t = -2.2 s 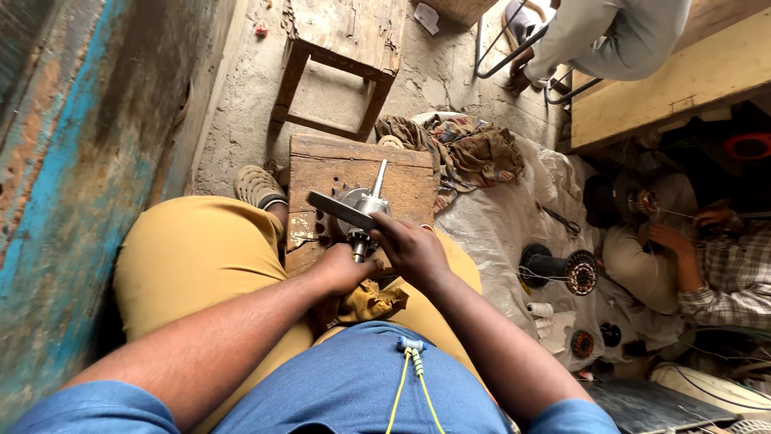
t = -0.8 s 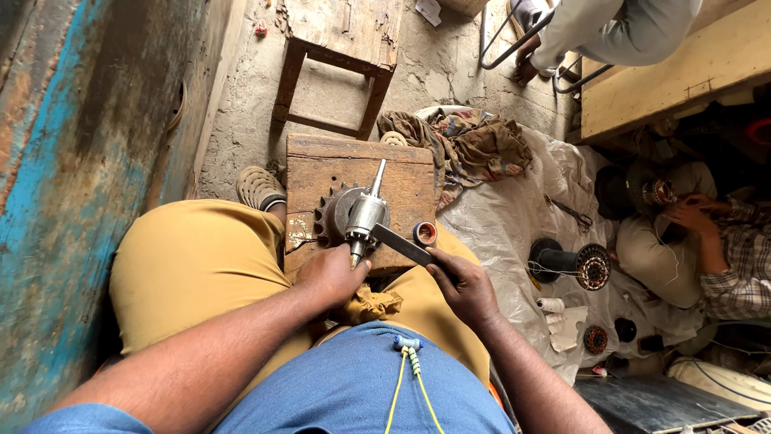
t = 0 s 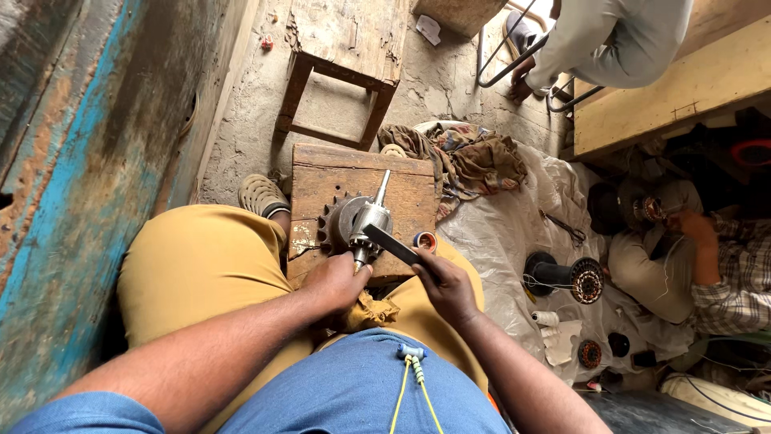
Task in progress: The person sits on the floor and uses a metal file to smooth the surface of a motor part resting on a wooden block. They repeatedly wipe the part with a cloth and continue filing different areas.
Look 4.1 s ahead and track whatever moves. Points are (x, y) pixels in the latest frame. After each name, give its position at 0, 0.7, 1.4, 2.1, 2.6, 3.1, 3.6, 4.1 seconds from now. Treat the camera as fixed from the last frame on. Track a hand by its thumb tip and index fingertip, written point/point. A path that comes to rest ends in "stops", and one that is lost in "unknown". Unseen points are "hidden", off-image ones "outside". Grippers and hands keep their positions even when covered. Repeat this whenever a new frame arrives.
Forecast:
flat metal file: (400, 250) (468, 279) (521, 359) (502, 387) (505, 384) (584, 379) (601, 360) outside
yellow cloth rag: (367, 312) (363, 312) (334, 312) (321, 304) (330, 290) (392, 332) outside (535, 433)
silver motor rotor with shaft: (371, 223) (367, 225) (364, 230) (364, 233) (388, 271) stops
left hand: (370, 270)/(350, 274) (367, 268)/(347, 272) (363, 271)/(334, 263) (349, 260)/(309, 241) (299, 236)/(353, 268) (348, 291)/(415, 289) outside outside
right hand: (413, 267)/(415, 248) (480, 298)/(487, 281) (523, 374)/(527, 374) (499, 394)/(509, 392) (502, 394)/(507, 391) (575, 410)/(575, 381) outside/(543, 399) outside

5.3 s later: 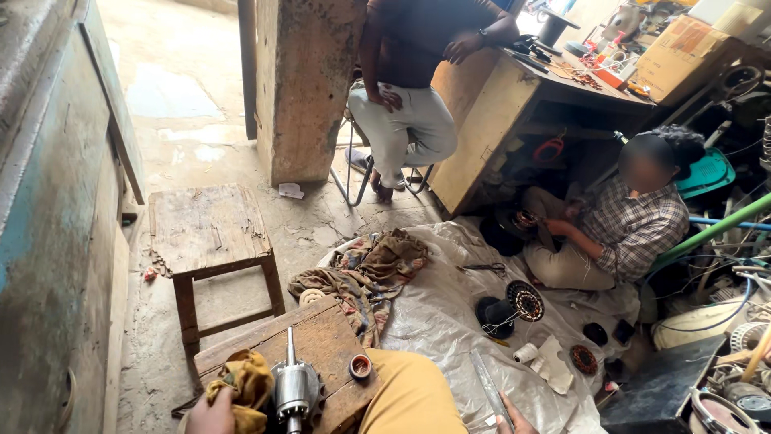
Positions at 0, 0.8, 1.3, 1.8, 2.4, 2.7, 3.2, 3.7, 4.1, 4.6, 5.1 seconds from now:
flat metal file: (490, 389) (486, 395) (496, 381) (489, 400) (485, 405) (490, 407) (496, 408) (494, 412) (466, 400) (322, 399) (322, 398)
yellow cloth rag: (245, 386) (266, 407) hidden hidden (285, 425) (270, 427) outside outside outside stops
silver motor rotor with shaft: (292, 389) (296, 367) (303, 370) (309, 372) (299, 374) (298, 372) (299, 380) (269, 405) (272, 402) (256, 398) (255, 391)
left hand: (229, 387)/(220, 389) (297, 394)/(298, 395) unknown
right hand: (489, 405)/(495, 377) (477, 403)/(484, 377) (475, 396)/(484, 372) (478, 401)/(489, 379) (481, 411)/(492, 386) (487, 425)/(497, 399) outside/(504, 412) outside/(500, 406) outside/(481, 401) (354, 421)/(346, 400) (353, 408)/(341, 389)

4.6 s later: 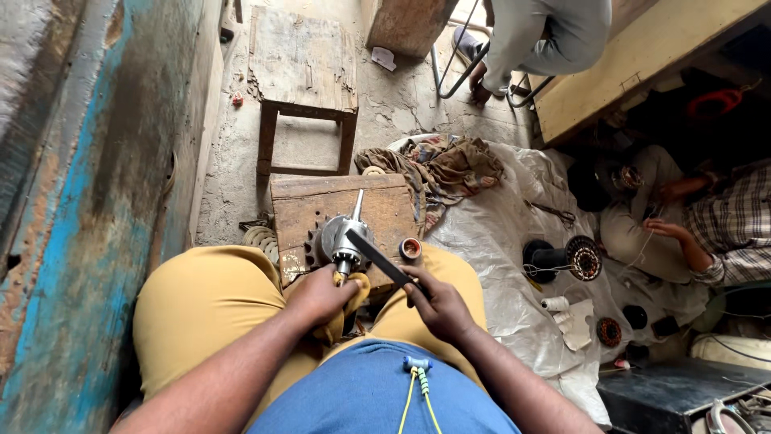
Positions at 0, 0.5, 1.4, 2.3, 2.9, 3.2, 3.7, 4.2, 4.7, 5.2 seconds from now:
flat metal file: (382, 262) (382, 260) (344, 243) (350, 248) (339, 244) (379, 262) (353, 251) (368, 258) (379, 263) (382, 243)
left hand: (353, 286)/(340, 284) (353, 290)/(339, 283) (361, 284)/(339, 290) (361, 279)/(349, 292) (358, 278)/(355, 288) (353, 276)/(350, 288) (355, 285)/(336, 292) (354, 279)/(347, 292) (352, 276)/(342, 287) (353, 277)/(340, 289)
right hand: (408, 290)/(403, 270) (410, 279)/(403, 260) (372, 272)/(366, 245) (381, 272)/(374, 247) (374, 269)/(367, 244) (404, 283)/(397, 258) (381, 275)/(377, 250) (395, 282)/(390, 258) (403, 282)/(400, 262) (380, 266)/(386, 246)

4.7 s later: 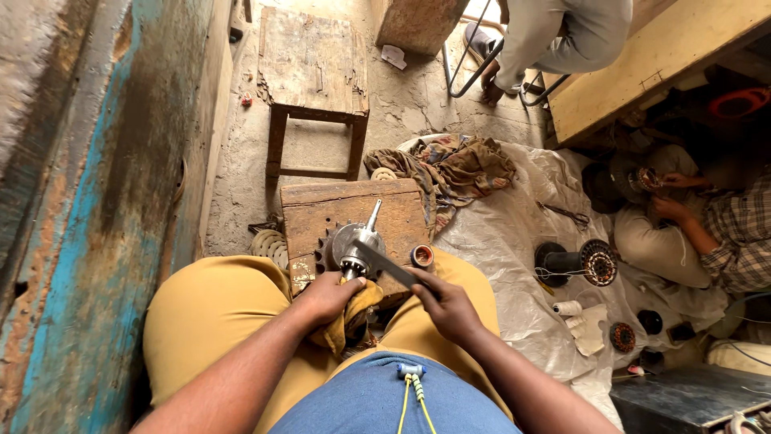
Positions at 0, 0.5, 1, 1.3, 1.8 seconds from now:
flat metal file: (390, 268) (393, 245) stops
yellow cloth rag: (354, 313) (355, 310) (296, 263) (316, 175) (320, 207)
left hand: (363, 281)/(354, 291) (364, 282)/(352, 293) (319, 239)/(291, 253) (322, 190)/(312, 186) (324, 216)/(309, 217)
right hand: (415, 286)/(412, 265) (392, 269)/(397, 248) (432, 289)/(428, 270) stops

